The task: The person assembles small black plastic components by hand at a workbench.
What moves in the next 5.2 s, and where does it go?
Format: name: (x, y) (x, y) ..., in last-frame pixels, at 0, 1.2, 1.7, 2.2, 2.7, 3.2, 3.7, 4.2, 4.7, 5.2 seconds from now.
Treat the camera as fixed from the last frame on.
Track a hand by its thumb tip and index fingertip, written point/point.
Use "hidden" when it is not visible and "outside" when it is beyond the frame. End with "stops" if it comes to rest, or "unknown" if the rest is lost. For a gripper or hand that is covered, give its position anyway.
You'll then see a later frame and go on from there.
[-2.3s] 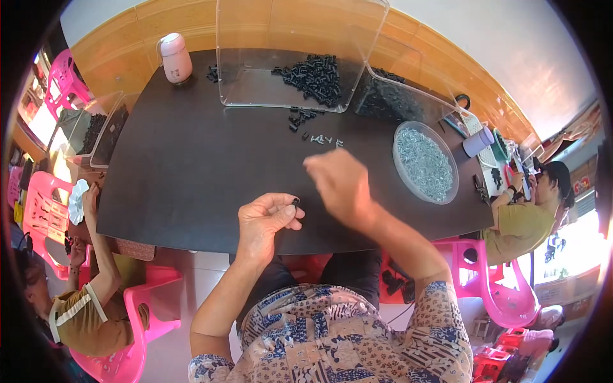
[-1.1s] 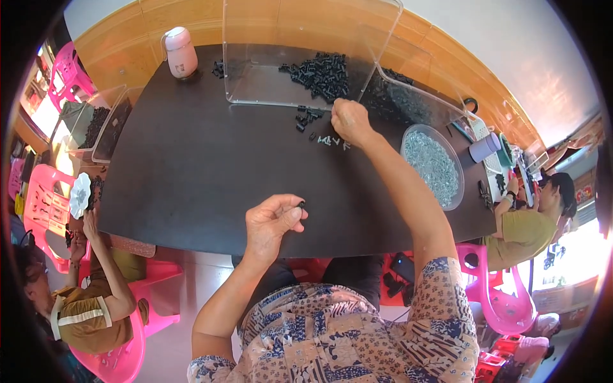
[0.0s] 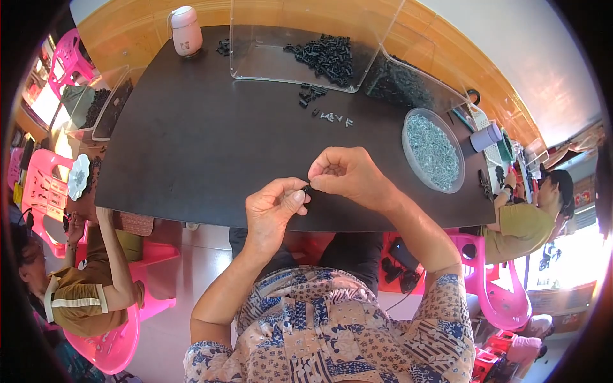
small black plastic piece: (306, 196) (309, 183) (308, 183) (310, 195) (312, 192) (416, 70) hidden hidden hidden hidden
small black plastic piece: (307, 187) (314, 180) (309, 180) (312, 188) (315, 187) (417, 65) hidden hidden hidden hidden
small black plastic piece: (315, 112) (315, 112) (315, 112) (315, 112) (315, 112) (315, 112) (311, 112) (314, 151) (310, 157) (307, 157)
left hand: (302, 195)/(305, 184) (306, 187)/(307, 181) (303, 188)/(307, 181) (300, 192)/(309, 192) (308, 192)/(314, 189) (309, 118)/(309, 108) (303, 114)/(300, 110) (310, 154)/(308, 152) (306, 161)/(306, 158) (303, 160)/(304, 158)
right hand: (315, 181)/(313, 178) (321, 186)/(317, 171) (317, 190)/(313, 171) (316, 195)/(316, 182) (318, 192)/(318, 179) (417, 76)/(419, 61) (409, 69)/(408, 64) (344, 130)/(348, 127) (354, 121)/(355, 119) (360, 117)/(358, 114)

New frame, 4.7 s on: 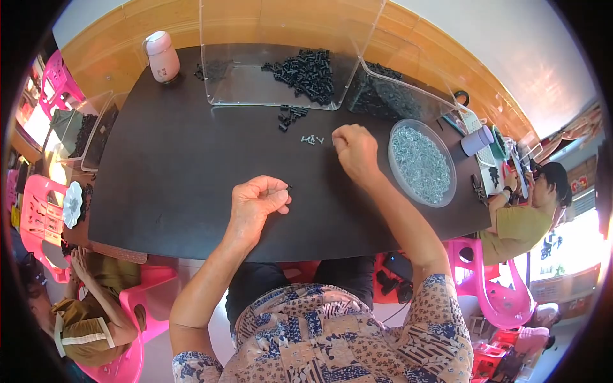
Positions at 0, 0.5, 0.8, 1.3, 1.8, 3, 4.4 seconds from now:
small black plastic piece: (289, 188) (287, 187) (288, 188) (287, 189) (284, 191) (280, 212) (272, 202)
small silver screw: hidden hidden hidden (333, 141) (315, 164) (285, 204) hidden
left hand: (286, 190)/(287, 187) (284, 190)/(285, 186) (285, 190)/(285, 187) (285, 191)/(286, 186) (281, 194)/(282, 189) (285, 218)/(285, 209) (276, 207)/(272, 198)
right hand: (337, 140)/(338, 137) (343, 134)/(341, 131) (339, 135)/(335, 133) (340, 139)/(339, 138) (323, 167)/(324, 166) (289, 205)/(297, 212) (295, 124)/(293, 119)

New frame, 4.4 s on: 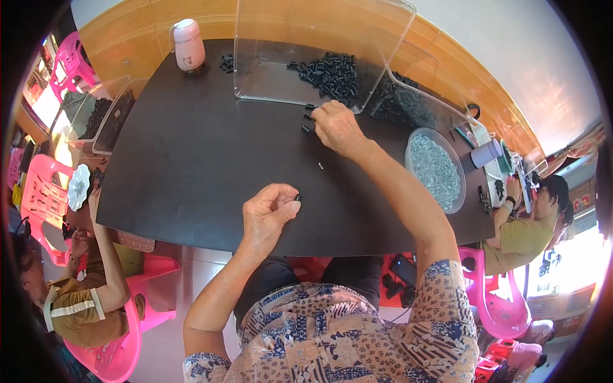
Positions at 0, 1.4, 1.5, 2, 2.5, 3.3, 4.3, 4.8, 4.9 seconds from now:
small black plastic piece: (298, 197) (303, 214) (305, 214) (309, 218) (310, 221) (312, 226) (331, 206) (419, 96) (427, 79)
small black plastic piece: hidden (307, 209) (310, 210) (313, 214) (314, 216) (315, 219) (334, 202) (420, 92) (427, 75)
small black plastic piece: (306, 129) (306, 129) (306, 129) (306, 129) (306, 129) (306, 129) (306, 129) (302, 146) (301, 150)
left hand: (299, 203)/(296, 194) (305, 219)/(304, 212) (309, 220)/(307, 214) (311, 224)/(310, 218) (311, 220)/(312, 216) (306, 223)/(314, 225) (304, 203)/(303, 197) (303, 133)/(294, 131) (297, 132)/(293, 129)
right hand: (319, 124)/(318, 119) (315, 210)/(312, 203) (315, 213)/(315, 206) (319, 217)/(317, 209) (321, 223)/(317, 210) (317, 228)/(319, 211) (333, 212)/(334, 191) (420, 102)/(420, 87) (429, 83)/(427, 69)

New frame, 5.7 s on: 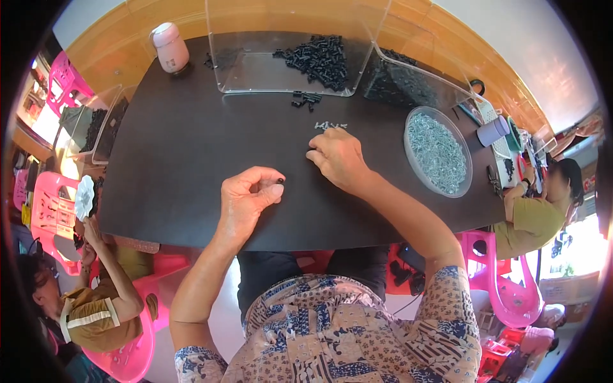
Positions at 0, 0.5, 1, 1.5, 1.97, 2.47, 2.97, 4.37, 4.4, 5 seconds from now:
small black plastic piece: (280, 181) (282, 199) (286, 203) (288, 207) (287, 196) (290, 195) (293, 204) (291, 211) (293, 211) (299, 217)
small black plastic piece: hidden hidden hidden hidden hidden hidden (303, 201) hidden hidden (307, 213)
small silver screw: (299, 175) (291, 188) (293, 199) hidden hidden hidden hidden hidden hidden hidden
left hand: (283, 186)/(283, 180) (287, 204)/(286, 194) (289, 208)/(286, 202) (292, 214)/(291, 206) (290, 201)/(289, 191) (292, 202)/(290, 191) (297, 209)/(296, 198) (293, 214)/(292, 215) (292, 214)/(292, 214) (299, 223)/(302, 210)
right hand: (314, 152)/(316, 145) (301, 186)/(299, 180) (307, 196)/(300, 193) (303, 206)/(294, 197) (328, 121)/(327, 118) (318, 108)/(323, 108) (313, 202)/(317, 199) (303, 212)/(304, 207) (302, 212)/(302, 207) (312, 213)/(314, 210)

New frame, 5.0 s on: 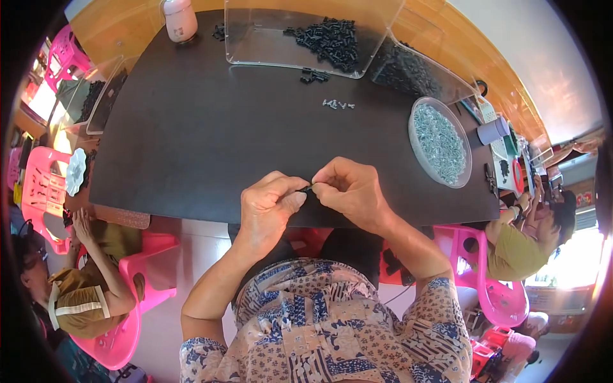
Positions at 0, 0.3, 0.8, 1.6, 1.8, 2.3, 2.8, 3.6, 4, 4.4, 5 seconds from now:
small black plastic piece: (305, 190) (305, 189) (306, 193) (303, 187) (304, 188) (305, 193) (306, 197) (306, 201) (405, 106) (455, 56) hidden
small black plastic piece: (311, 187) (310, 186) (310, 192) (307, 184) (308, 185) (309, 187) (310, 190) (308, 195) (406, 101) (457, 52) hidden
left hand: (303, 197)/(307, 184) (304, 198)/(306, 185) (306, 202)/(308, 192) (304, 191)/(305, 184) (308, 192)/(308, 188) (303, 188)/(308, 186) (300, 190)/(308, 193) (301, 195)/(309, 201) (287, 187)/(294, 178) (272, 116)/(274, 109) (294, 86)/(299, 77)
right hand: (316, 187)/(319, 185) (314, 185)/(317, 180) (316, 188)/(315, 183) (318, 192)/(314, 175) (318, 195)/(313, 178) (308, 200)/(310, 171) (311, 199)/(313, 180) (306, 203)/(311, 190) (366, 136)/(369, 116) (451, 57)/(460, 41) (399, 85)/(398, 80)

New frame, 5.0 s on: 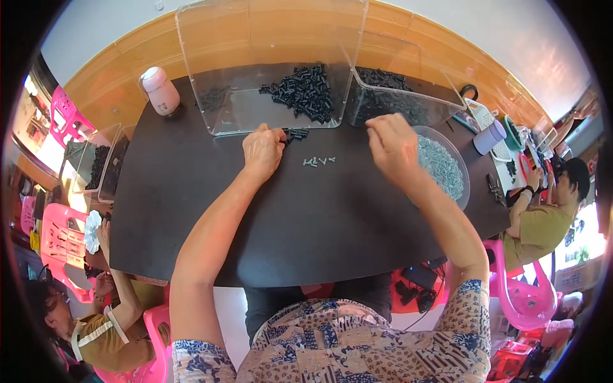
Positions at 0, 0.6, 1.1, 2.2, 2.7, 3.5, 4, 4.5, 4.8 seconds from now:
small black plastic piece: (284, 140) (285, 199) hidden hidden hidden hidden hidden hidden hidden
left hand: (277, 145)/(281, 135) (284, 202)/(286, 191) (280, 228)/(280, 219) (283, 228)/(283, 219) (283, 227)/(285, 219) (303, 177)/(305, 173) (296, 151)/(297, 150) (297, 150)/(299, 149) (302, 152)/(300, 151)
right hand: (374, 129)/(372, 124) (335, 175)/(332, 171) (346, 157)/(342, 152) (333, 158)/(330, 158) (338, 162)/(338, 161) (305, 180)/(306, 181) (305, 162)/(307, 167) (303, 160)/(304, 159) (303, 158)/(303, 156)

